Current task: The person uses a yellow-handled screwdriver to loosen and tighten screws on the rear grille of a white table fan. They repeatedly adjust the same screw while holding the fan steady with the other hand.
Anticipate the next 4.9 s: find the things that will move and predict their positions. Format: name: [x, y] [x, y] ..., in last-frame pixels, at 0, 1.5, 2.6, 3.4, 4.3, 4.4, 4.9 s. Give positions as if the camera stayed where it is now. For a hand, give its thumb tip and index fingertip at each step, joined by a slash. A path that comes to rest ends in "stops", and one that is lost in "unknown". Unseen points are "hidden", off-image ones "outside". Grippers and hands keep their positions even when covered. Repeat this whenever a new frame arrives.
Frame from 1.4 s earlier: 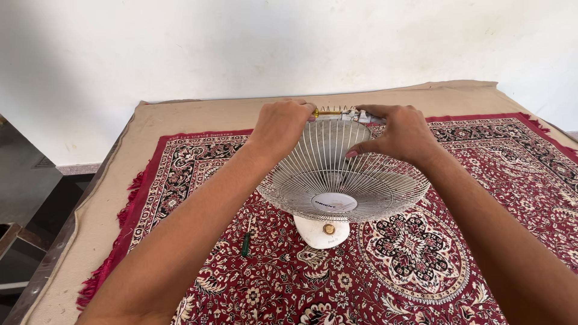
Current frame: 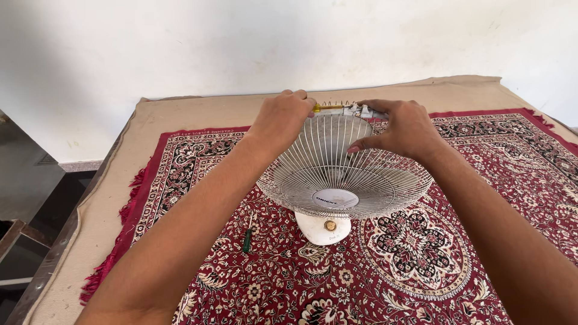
left hand: [300, 114]/[308, 112] [300, 111]/[310, 103] [298, 112]/[312, 102] [297, 113]/[310, 106] [305, 112]/[314, 105] [306, 112]/[317, 105] [297, 117]/[309, 112]

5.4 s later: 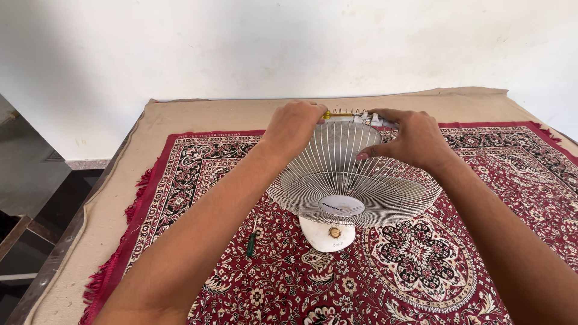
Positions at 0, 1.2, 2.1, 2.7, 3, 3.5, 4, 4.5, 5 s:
left hand: [317, 118]/[319, 118] [309, 121]/[320, 111] [308, 120]/[321, 108] [313, 118]/[324, 109] [306, 120]/[324, 100] [318, 120]/[320, 118] [304, 122]/[325, 108] stops

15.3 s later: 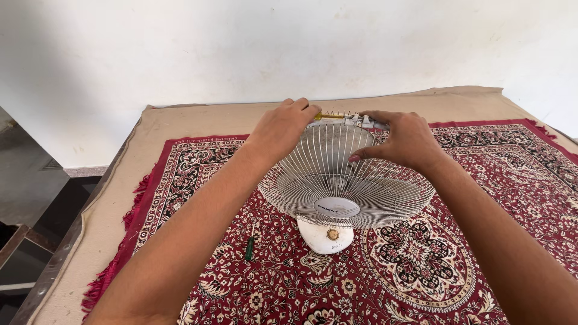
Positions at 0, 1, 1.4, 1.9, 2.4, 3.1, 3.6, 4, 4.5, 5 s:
left hand: [300, 123]/[313, 111] [299, 124]/[311, 112] [298, 123]/[312, 113] [299, 123]/[314, 113] [299, 124]/[314, 111] [305, 126]/[315, 109] [307, 127]/[315, 105] [307, 125]/[316, 107] [315, 125]/[326, 116] [301, 130]/[318, 99]

